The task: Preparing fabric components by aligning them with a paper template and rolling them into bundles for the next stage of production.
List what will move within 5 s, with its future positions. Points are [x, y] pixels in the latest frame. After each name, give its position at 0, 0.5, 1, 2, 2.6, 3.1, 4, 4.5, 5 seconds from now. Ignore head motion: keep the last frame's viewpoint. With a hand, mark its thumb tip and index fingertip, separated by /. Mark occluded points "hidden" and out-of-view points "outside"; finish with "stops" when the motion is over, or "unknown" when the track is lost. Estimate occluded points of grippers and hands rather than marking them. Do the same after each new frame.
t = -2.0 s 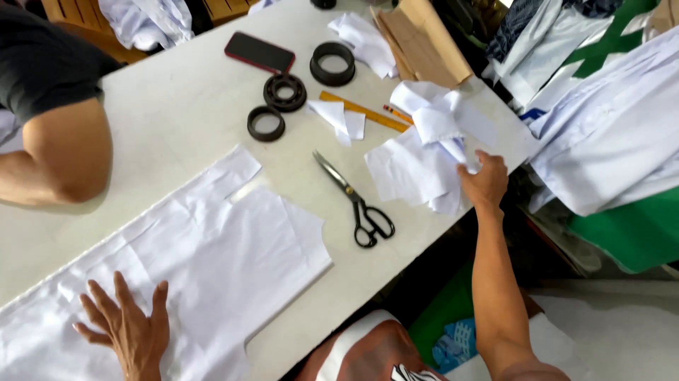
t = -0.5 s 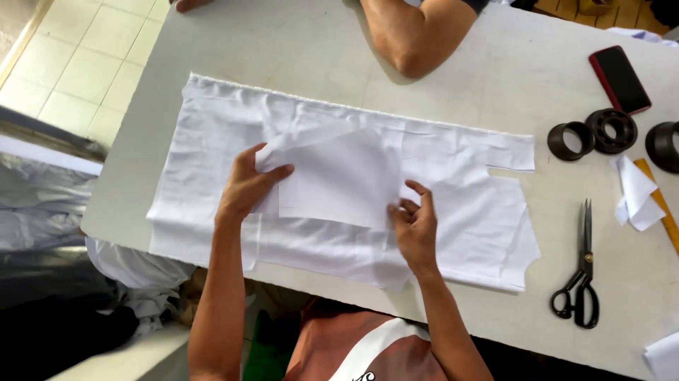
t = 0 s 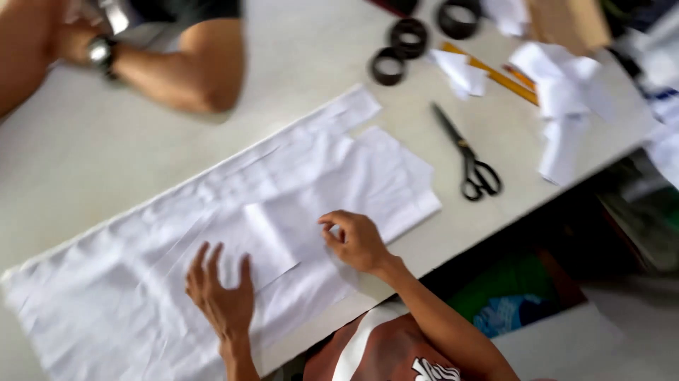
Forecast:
flat white fabric pocket piece: [233, 254] [211, 263] stops
brown paper template: [568, 23] [568, 23] outside [431, 123] [395, 178] [402, 180] [474, 147] [377, 199] [362, 209]
left hand: [238, 257]/[215, 247] [307, 239]/[265, 220] unknown
right hand: [326, 231]/[322, 222] [522, 143]/[521, 140] [588, 33]/[612, 22] [501, 135]/[501, 124] [446, 174]/[445, 158] [414, 209]/[403, 187] [632, 82]/[605, 84] [390, 269]/[362, 209] [435, 164]/[444, 142]

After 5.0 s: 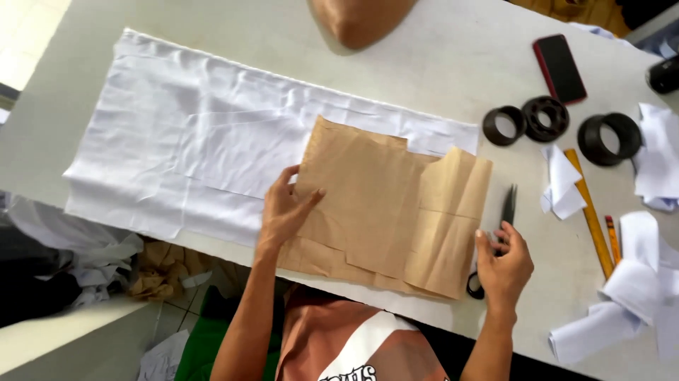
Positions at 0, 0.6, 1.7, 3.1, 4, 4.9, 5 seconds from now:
brown paper template: [387, 210] [387, 202] [374, 214] [546, 278] [567, 260] stops
bunch of white fabric pieces: [637, 280] [637, 280] [637, 280] [659, 288] outside outside outside
left hand: [331, 195]/[308, 167] [301, 193]/[302, 164] [351, 214]/[339, 196] [544, 273]/[535, 254] [601, 272]/[602, 263] [568, 224]/[571, 211] [581, 227]/[583, 192]
right hand: [477, 235]/[502, 225] [469, 228]/[483, 222] [413, 226]/[426, 224] [643, 310]/[678, 313] outside outside outside

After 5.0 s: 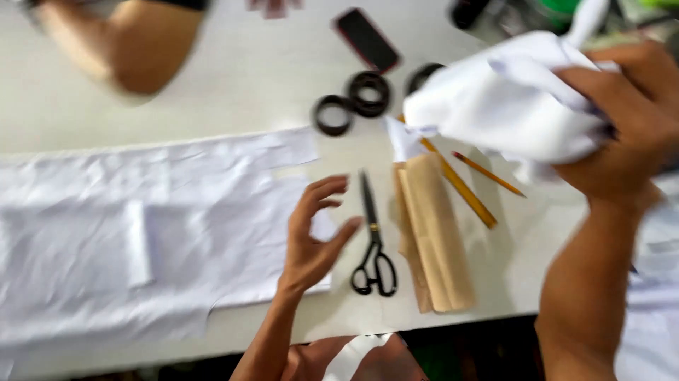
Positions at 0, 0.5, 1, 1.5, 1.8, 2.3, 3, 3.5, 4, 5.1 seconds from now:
bunch of white fabric pieces: [509, 106] [187, 211] [53, 220] [64, 236] [77, 241] stops
small white fabric scrap: [403, 140] [403, 140] [403, 140] [403, 140] [403, 140] [404, 122] [404, 133] [376, 104] [283, 216] [226, 314]
left hand: [359, 218]/[346, 185] [230, 262]/[132, 214] [3, 254]/outside [24, 302]/outside outside outside/[101, 374] [201, 339]/[196, 331] [278, 371]/[277, 364] outside outside
right hand: [557, 110]/[552, 69] [82, 224]/[78, 215] [36, 225]/[18, 214] [143, 224]/[110, 215] [260, 203]/[257, 192] [414, 101]/[417, 99] [417, 113]/[417, 104] [424, 133]/[406, 114] [305, 219]/[300, 206] outside

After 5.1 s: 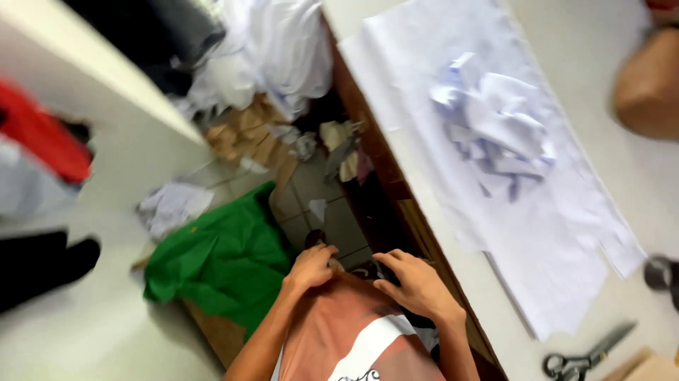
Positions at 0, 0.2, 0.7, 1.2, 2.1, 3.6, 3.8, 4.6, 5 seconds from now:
bunch of white fabric pieces: [493, 125] [493, 125] [493, 125] [497, 119] [492, 108] [491, 104] [486, 109] stops
long white fabric strip: hidden hidden hidden hidden [619, 220] hidden outside outside [661, 372]
left hand: [335, 268]/[336, 249] [347, 259]/[349, 242] [376, 248]/[380, 234] [422, 192]/[423, 184] [557, 119]/[552, 115] [597, 94]/[595, 92] [626, 191]/[659, 160] outside [618, 293]/[642, 281]
right hand: [376, 283]/[375, 257] [400, 277]/[398, 258] [524, 170]/[528, 161] [533, 167]/[540, 164] outside unknown

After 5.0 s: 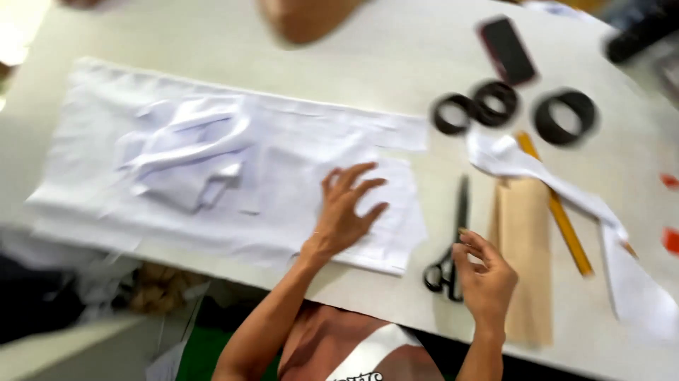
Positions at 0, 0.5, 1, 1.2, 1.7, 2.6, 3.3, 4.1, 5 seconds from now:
large white fabric panel: [233, 169] [266, 175] [223, 182] [213, 178] [205, 175] [209, 174] [244, 177] [268, 162] [266, 162]
left hand: [383, 204]/[383, 181] [227, 157]/[191, 132] [266, 191]/[235, 154] [216, 221]/[222, 207] [179, 228]/[188, 236] [186, 248]/[183, 245] [242, 213]/[225, 186] [238, 210]/[222, 184] [218, 126]/[213, 131]
right hand: [464, 247]/[474, 234] [389, 200]/[401, 205] [195, 101]/[198, 67] [32, 124]/[32, 80] [234, 161]/[237, 135] [298, 199]/[258, 173] [307, 235]/[289, 217] [377, 241]/[389, 223] [496, 286]/[534, 282]

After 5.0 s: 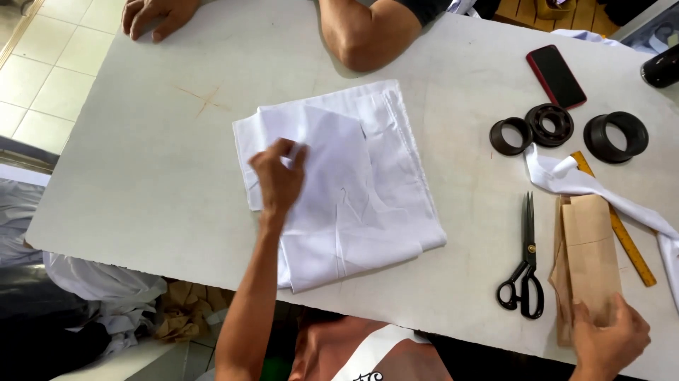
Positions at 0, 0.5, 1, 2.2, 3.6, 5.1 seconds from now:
large white fabric panel: [339, 185] [353, 230] [354, 225] [355, 213] [339, 211] [340, 173]
brown paper template: [587, 270] [592, 269] [602, 227] [641, 205] [361, 214] hidden
left hand: [307, 152]/[302, 157] [435, 353]/[435, 349] [429, 364]/[424, 359] [429, 343]/[422, 340] [389, 295]/[378, 286] [280, 154]/[270, 155]
right hand: [573, 299]/[613, 293] [602, 304]/[609, 298] [650, 289]/[653, 269] outside [371, 229]/[364, 214] [378, 122]/[389, 101]

